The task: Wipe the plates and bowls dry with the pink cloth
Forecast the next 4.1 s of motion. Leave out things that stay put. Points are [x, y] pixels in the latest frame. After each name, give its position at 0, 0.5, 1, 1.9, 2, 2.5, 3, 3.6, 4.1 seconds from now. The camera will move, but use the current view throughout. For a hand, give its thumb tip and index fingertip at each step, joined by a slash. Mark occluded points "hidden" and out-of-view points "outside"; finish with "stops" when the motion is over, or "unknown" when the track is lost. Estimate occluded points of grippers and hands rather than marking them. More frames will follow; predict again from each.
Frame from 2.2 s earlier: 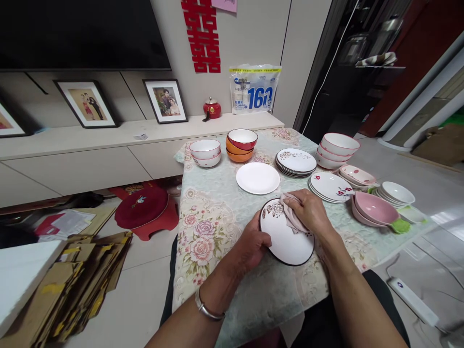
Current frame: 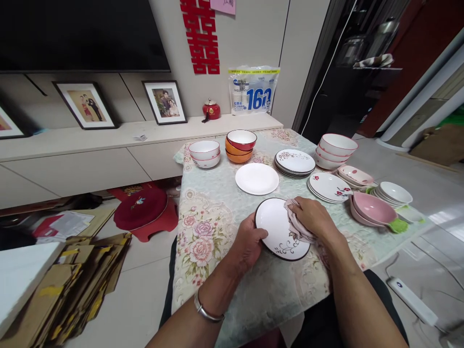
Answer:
white floral plate with dark rim: [283, 229] [288, 235] [281, 229] [280, 231] [279, 229] [275, 228] [275, 226] [272, 223] [272, 223]
pink cloth: [297, 221] [270, 226] [295, 219] [285, 208] [283, 207] [287, 236] [290, 240] [291, 243] [269, 237]
left hand: [270, 238]/[273, 209] [271, 242]/[276, 218] [273, 237]/[272, 207] [270, 242]/[271, 205] [270, 241]/[269, 205] [255, 208]/[270, 207] [252, 207]/[272, 206] [250, 207]/[270, 205] [251, 208]/[268, 205]
right hand: [291, 204]/[293, 209] [267, 216]/[255, 210] [290, 203]/[294, 210] [283, 198]/[285, 187] [283, 199]/[282, 193] [273, 225]/[271, 226] [276, 228]/[274, 230] [278, 235]/[275, 237] [261, 230]/[258, 232]

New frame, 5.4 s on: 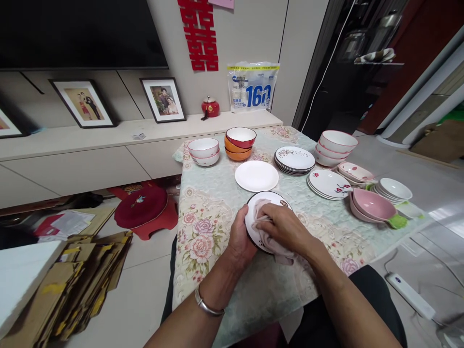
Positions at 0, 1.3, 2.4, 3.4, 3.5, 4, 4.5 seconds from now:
white floral plate with dark rim: [270, 222] [277, 229] [275, 232] stops
pink cloth: [271, 235] [281, 221] [281, 221] [278, 216] [266, 216] [284, 217] [281, 218]
left hand: [250, 206]/[265, 202] [259, 211]/[263, 207] [263, 228]/[262, 203] [262, 226]/[259, 207] [264, 228]/[259, 210] [266, 226]/[268, 202] [259, 228]/[261, 206]
right hand: [261, 221]/[262, 221] [276, 207]/[276, 207] [278, 205]/[278, 206] [274, 203]/[274, 204] [263, 207]/[262, 208] [281, 201]/[281, 201] [278, 203]/[277, 203]

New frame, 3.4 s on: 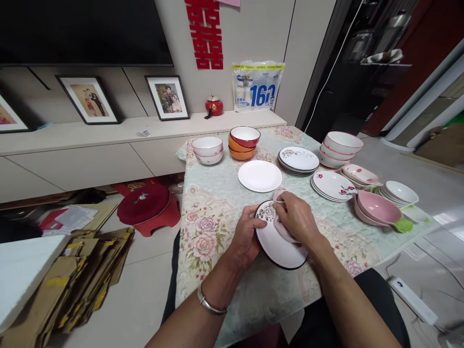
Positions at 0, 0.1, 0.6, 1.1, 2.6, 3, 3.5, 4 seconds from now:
white floral plate with dark rim: [281, 235] [281, 237] [283, 235] [281, 235] [278, 231] [275, 227] stops
pink cloth: [282, 217] [270, 216] [288, 217] [285, 218] [265, 216] [273, 218] [283, 223] [277, 206]
left hand: [267, 226]/[263, 207] [268, 228]/[263, 209] [271, 226]/[272, 202] [264, 228]/[265, 206] [265, 226]/[268, 206] [261, 225]/[264, 201] [261, 221]/[263, 203] [260, 213]/[260, 203]
right hand: [278, 204]/[277, 204] [267, 207]/[266, 207] [285, 201]/[285, 201] [282, 204]/[281, 203] [266, 212]/[262, 211] [282, 232]/[266, 217] [284, 211]/[285, 212] [276, 205]/[277, 203]

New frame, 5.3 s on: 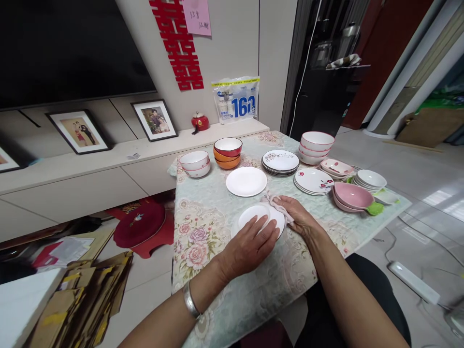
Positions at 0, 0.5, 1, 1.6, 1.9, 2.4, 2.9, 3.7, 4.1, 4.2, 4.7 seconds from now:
white floral plate with dark rim: [259, 223] [257, 229] [253, 223] [259, 227] [256, 227] [260, 233] [259, 234] [260, 231] [247, 220] stops
pink cloth: [278, 207] [276, 210] [278, 209] [271, 203] [260, 205] [257, 203] [253, 206] [234, 222] [250, 217] [253, 215] [267, 220]
left hand: [266, 246]/[286, 237] [256, 241]/[248, 213] [245, 242]/[238, 213] [247, 222]/[247, 215] [249, 222]/[248, 215] [250, 227]/[251, 221] [248, 238]/[250, 222] [228, 215]/[242, 211] [224, 214]/[235, 208] [228, 215]/[235, 208] [233, 219]/[236, 210]
right hand: [272, 201]/[271, 203] [268, 207]/[268, 201] [269, 206]/[268, 201] [274, 203]/[271, 205] [262, 206]/[256, 206] [259, 208]/[255, 208] [257, 210]/[252, 209] [236, 228]/[234, 232] [254, 230]/[254, 235] [255, 228]/[253, 231] [268, 232]/[270, 233]

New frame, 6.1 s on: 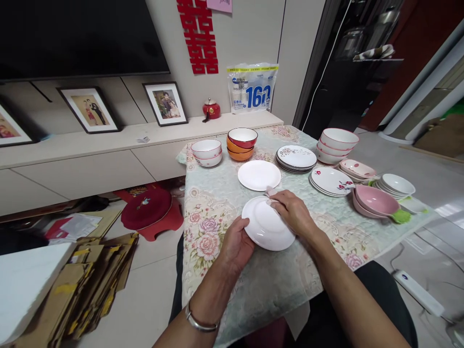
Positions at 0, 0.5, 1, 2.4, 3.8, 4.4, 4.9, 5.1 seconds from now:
white floral plate with dark rim: [268, 223] [273, 233] [274, 238] [272, 236] [271, 232] [272, 233] [271, 230] [270, 229]
pink cloth: [273, 196] [250, 211] [248, 218] [250, 210] [270, 200] [268, 200] [271, 197] [270, 196]
left hand: [252, 219]/[252, 209] [263, 223]/[263, 214] [264, 233]/[263, 218] [260, 232]/[257, 211] [260, 229]/[256, 212] [264, 229]/[262, 209] [262, 231]/[256, 207] [262, 230]/[253, 207]
right hand: [272, 203]/[267, 200] [260, 213]/[251, 210] [257, 218]/[249, 219] [258, 215]/[250, 210] [273, 203]/[271, 204] [270, 203]/[268, 201] [272, 201]/[270, 200] [270, 205]/[266, 200]

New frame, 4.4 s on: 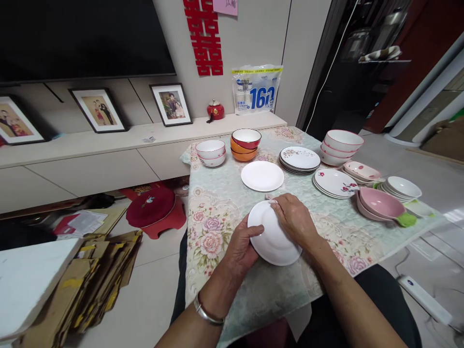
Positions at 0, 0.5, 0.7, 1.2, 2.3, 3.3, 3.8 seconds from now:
white floral plate with dark rim: [275, 233] [274, 230] [273, 229] [267, 226] [263, 226] [269, 231] [270, 232]
pink cloth: [271, 200] [274, 197] [273, 196] [270, 200] [261, 226] [267, 213] [269, 205]
left hand: [267, 229]/[265, 209] [265, 230]/[259, 207] [265, 230]/[256, 207] [252, 210]/[260, 205] [250, 211]/[264, 207] [250, 216]/[259, 205] [253, 221]/[256, 203]
right hand: [273, 203]/[271, 202] [275, 202]/[274, 201] [273, 205]/[270, 200] [272, 212]/[266, 197] [269, 243]/[250, 216] [273, 213]/[268, 214] [278, 210]/[268, 210]

